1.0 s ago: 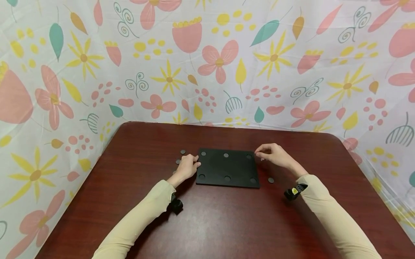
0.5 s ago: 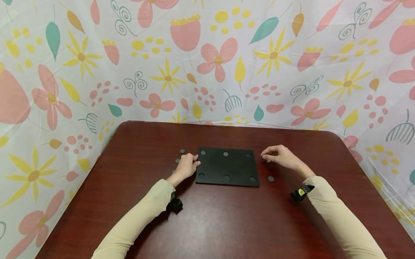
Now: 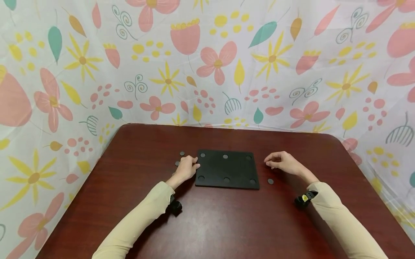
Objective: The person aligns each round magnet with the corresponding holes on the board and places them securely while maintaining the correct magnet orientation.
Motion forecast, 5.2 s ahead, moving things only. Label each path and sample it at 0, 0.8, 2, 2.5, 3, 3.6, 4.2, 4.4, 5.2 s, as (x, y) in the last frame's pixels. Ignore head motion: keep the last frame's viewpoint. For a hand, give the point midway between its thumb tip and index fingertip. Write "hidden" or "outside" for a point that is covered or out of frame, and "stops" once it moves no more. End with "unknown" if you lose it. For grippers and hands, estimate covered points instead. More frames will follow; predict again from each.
round gray magnet: (270, 181) (270, 181) (270, 181) (270, 181) (270, 181) (270, 181) (269, 181) (269, 180) (263, 173)
right hand: (272, 163) (277, 170) (279, 178) (280, 178) (279, 178) (277, 180) (277, 181) (277, 180) (276, 170)

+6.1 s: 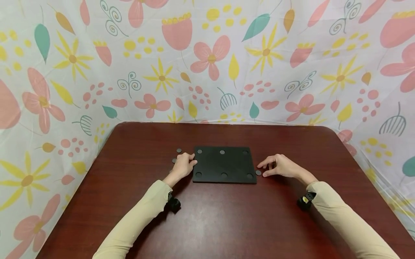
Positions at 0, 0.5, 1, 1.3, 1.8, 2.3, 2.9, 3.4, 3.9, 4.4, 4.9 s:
round gray magnet: (258, 173) (258, 173) (258, 173) (260, 168) (257, 158) (253, 155) (248, 151) (246, 151) stops
right hand: (267, 172) (265, 173) (265, 174) (266, 170) (264, 161) (260, 157) (255, 153) stops

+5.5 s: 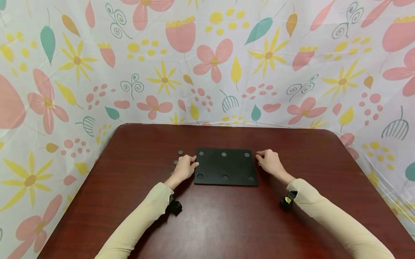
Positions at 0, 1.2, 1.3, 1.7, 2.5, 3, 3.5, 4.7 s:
left hand: (205, 159) (203, 158) (203, 158) (189, 155) (179, 170) (180, 174) stops

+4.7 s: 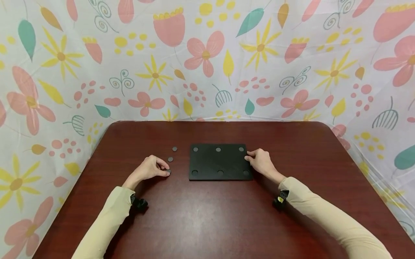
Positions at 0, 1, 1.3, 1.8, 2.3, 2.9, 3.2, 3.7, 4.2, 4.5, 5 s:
round gray magnet: (168, 170) (170, 166) (175, 166) (179, 167) (182, 167) (186, 167) (189, 168) (191, 170) (191, 170) (193, 170) (194, 171)
left hand: (176, 173) (178, 167) (182, 168) (188, 167) (191, 168) (195, 169) (196, 170) (199, 171) (199, 171) (201, 172) (202, 173)

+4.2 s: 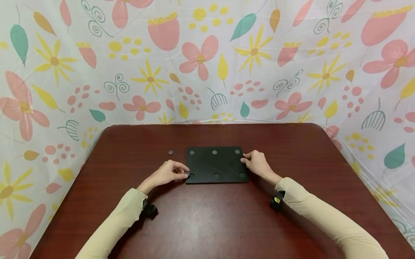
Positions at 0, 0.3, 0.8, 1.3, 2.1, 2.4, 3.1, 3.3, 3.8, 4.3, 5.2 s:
left hand: (195, 174) (197, 175) (199, 176) (200, 176) (198, 175) (193, 169) (180, 166) (177, 164) (173, 162) stops

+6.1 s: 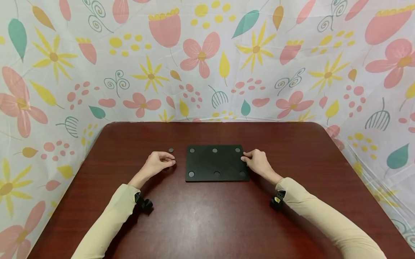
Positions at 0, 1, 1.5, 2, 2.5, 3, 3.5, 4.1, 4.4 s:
round gray magnet: (172, 160) (177, 161) (185, 163) (190, 166) (194, 168) (197, 169) (198, 170) (203, 171) (204, 171)
left hand: (182, 161) (185, 162) (193, 165) (197, 168) (202, 170) (204, 170) (206, 172) (211, 173) (212, 173)

